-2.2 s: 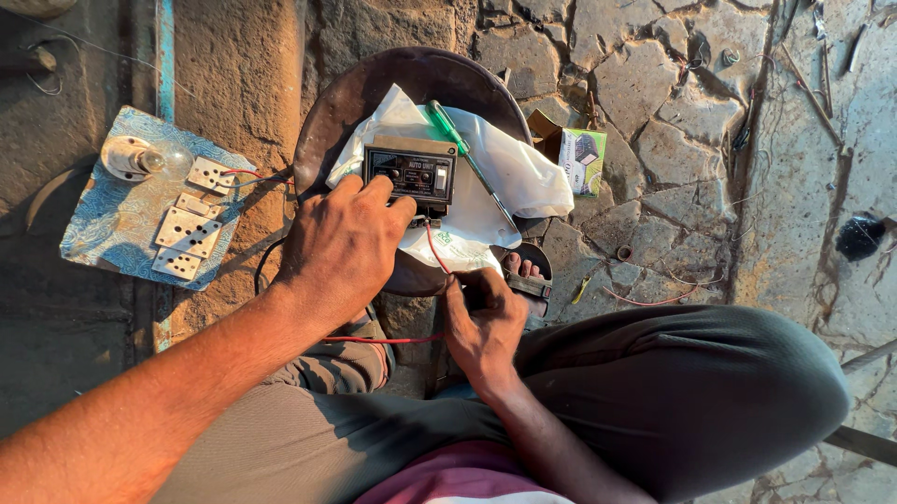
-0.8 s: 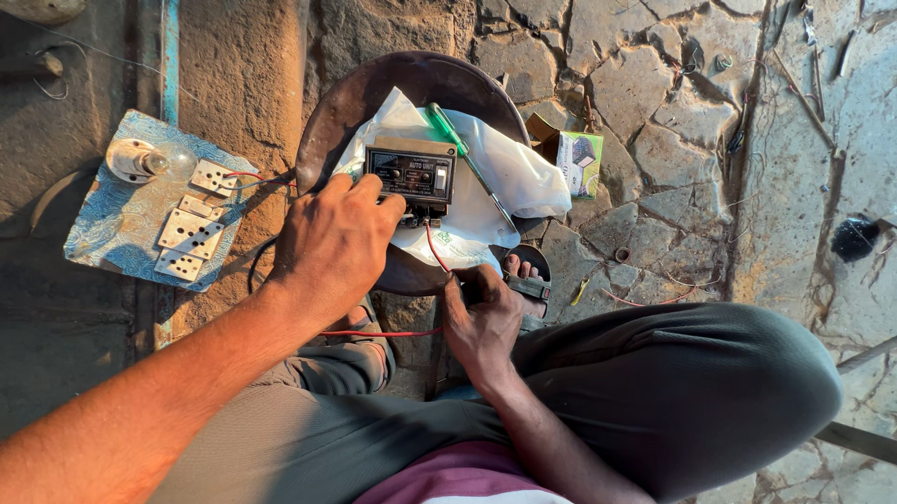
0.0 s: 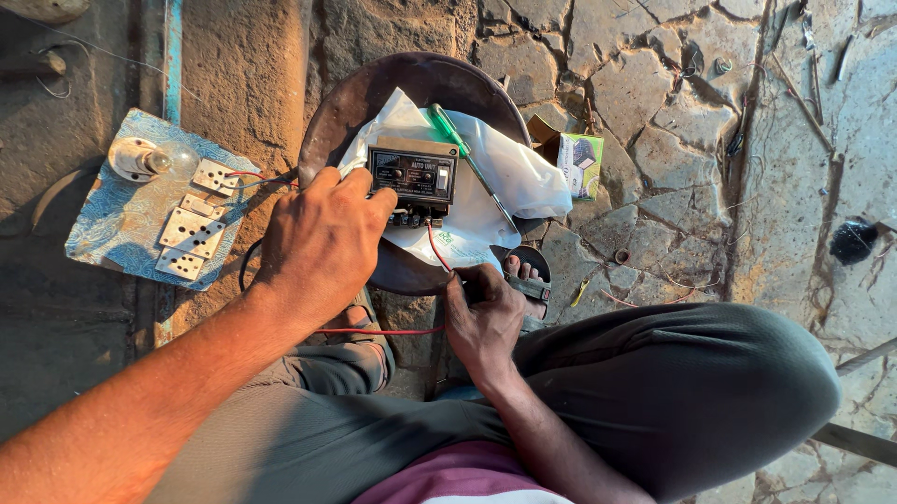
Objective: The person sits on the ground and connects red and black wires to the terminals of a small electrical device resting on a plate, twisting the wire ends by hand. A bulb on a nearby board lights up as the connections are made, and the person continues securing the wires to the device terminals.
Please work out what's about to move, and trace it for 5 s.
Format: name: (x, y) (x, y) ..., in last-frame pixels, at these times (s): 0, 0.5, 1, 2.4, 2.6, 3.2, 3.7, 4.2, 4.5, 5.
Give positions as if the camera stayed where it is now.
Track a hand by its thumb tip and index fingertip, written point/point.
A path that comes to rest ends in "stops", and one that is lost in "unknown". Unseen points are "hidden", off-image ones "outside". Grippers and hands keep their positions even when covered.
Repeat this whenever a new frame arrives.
black wire with pale tip: (248, 256) (247, 260) (247, 260) (243, 272) (241, 274) (238, 281) (240, 286) (243, 284) (243, 286) (252, 283)
left hand: (373, 216)/(372, 214) (372, 220)/(373, 218) (372, 220)/(372, 216) (372, 251)/(375, 228) (366, 269)/(372, 235) (365, 244)/(367, 244) (361, 286)/(362, 284) (370, 280)/(360, 289) (386, 276)/(360, 288) (392, 277)/(377, 287)

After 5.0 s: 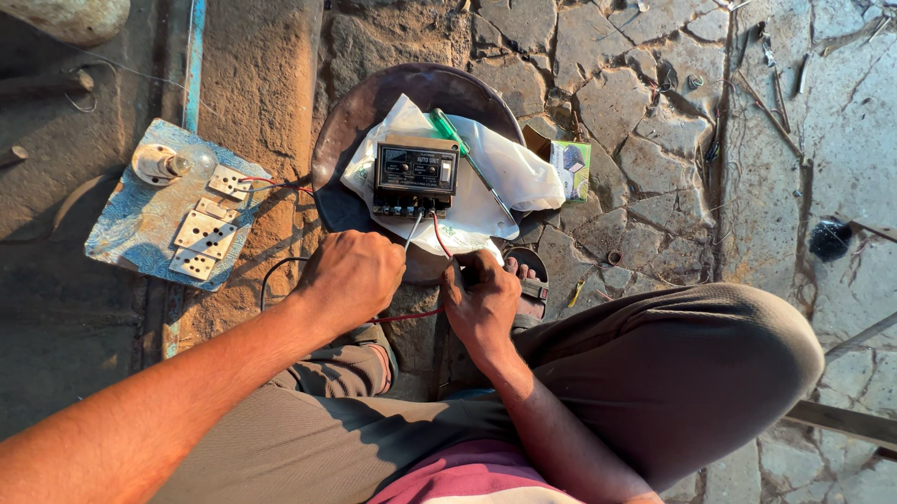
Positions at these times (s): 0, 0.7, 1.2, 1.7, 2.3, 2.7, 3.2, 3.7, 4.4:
black wire with pale tip: (269, 270) (268, 275) (268, 277) (269, 279) (266, 275) (277, 272) (286, 259) (284, 249) (281, 249)
left hand: (400, 266)/(385, 275) (391, 277)/(382, 283) (392, 279)/(384, 284) (396, 281)/(392, 282) (386, 278)/(384, 279) (398, 259)/(391, 263) (401, 239)/(402, 241) (400, 233)/(401, 233) (395, 234)/(396, 234)

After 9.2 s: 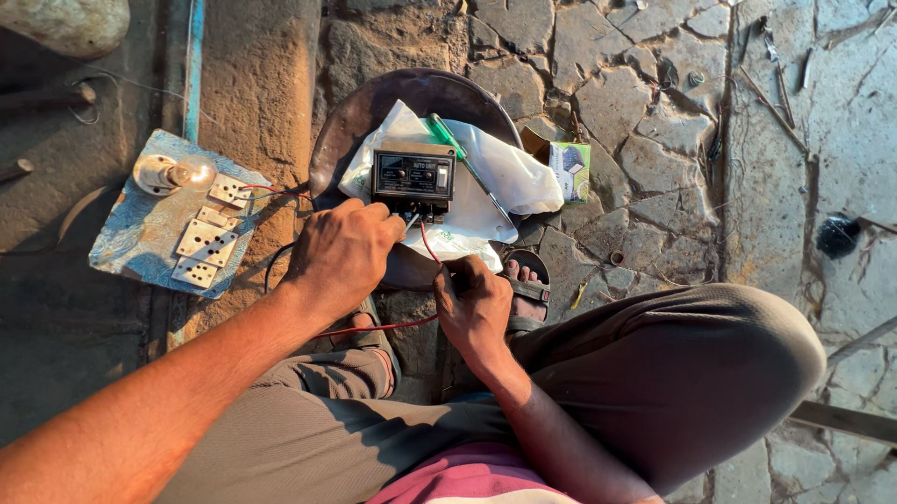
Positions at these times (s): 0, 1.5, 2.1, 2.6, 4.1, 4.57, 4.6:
red wire: (436, 260) (437, 259) (448, 248) (449, 278) (443, 277) stops
black wire with pale tip: (272, 259) (262, 258) (266, 241) stops
left hand: (387, 232)/(388, 239) (375, 225)/(377, 233) (385, 196)/(379, 215) (388, 207)/(385, 218) (385, 214)/(384, 219) stops
right hand: (441, 273)/(449, 269) (441, 272)/(450, 267) (456, 253)/(461, 250) (463, 220)/(463, 216) (460, 218)/(457, 215) (464, 215)/(462, 213) (465, 214)/(463, 211)

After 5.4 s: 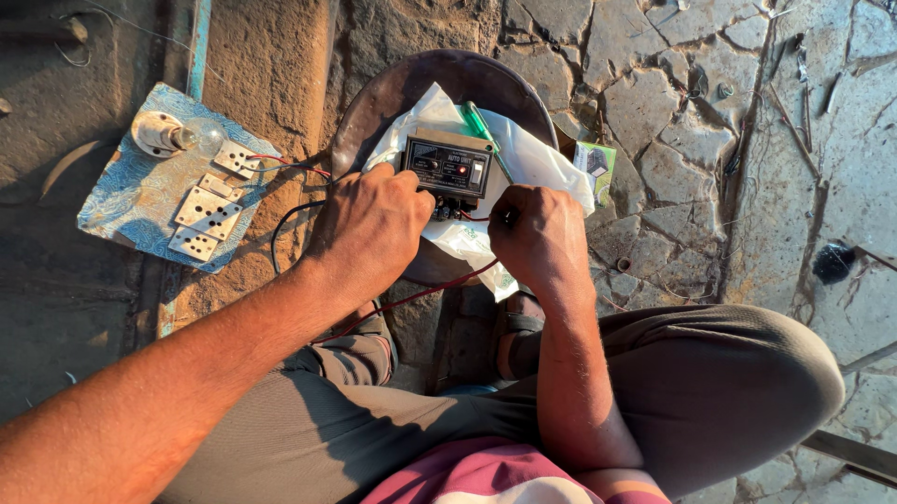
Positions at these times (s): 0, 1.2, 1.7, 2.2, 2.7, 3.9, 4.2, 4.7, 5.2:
red wire: (474, 273) (495, 285) (485, 260) (483, 289) (480, 261) (472, 219) stops
black wire with pale tip: (282, 223) (260, 227) (252, 233) (259, 233) (272, 230) (283, 221) stops
left hand: (415, 210)/(411, 215) (400, 212)/(399, 215) (394, 213)/(389, 219) (402, 225)/(397, 230) (406, 216)/(401, 228) (413, 215)/(408, 222) stops
right hand: (503, 218)/(498, 214) (524, 243)/(517, 224) (519, 232)/(529, 209) (528, 244)/(530, 229) (495, 230)/(500, 220) (489, 204)/(494, 191) (487, 204)/(492, 192) (485, 204)/(490, 191) (492, 206)/(493, 194)

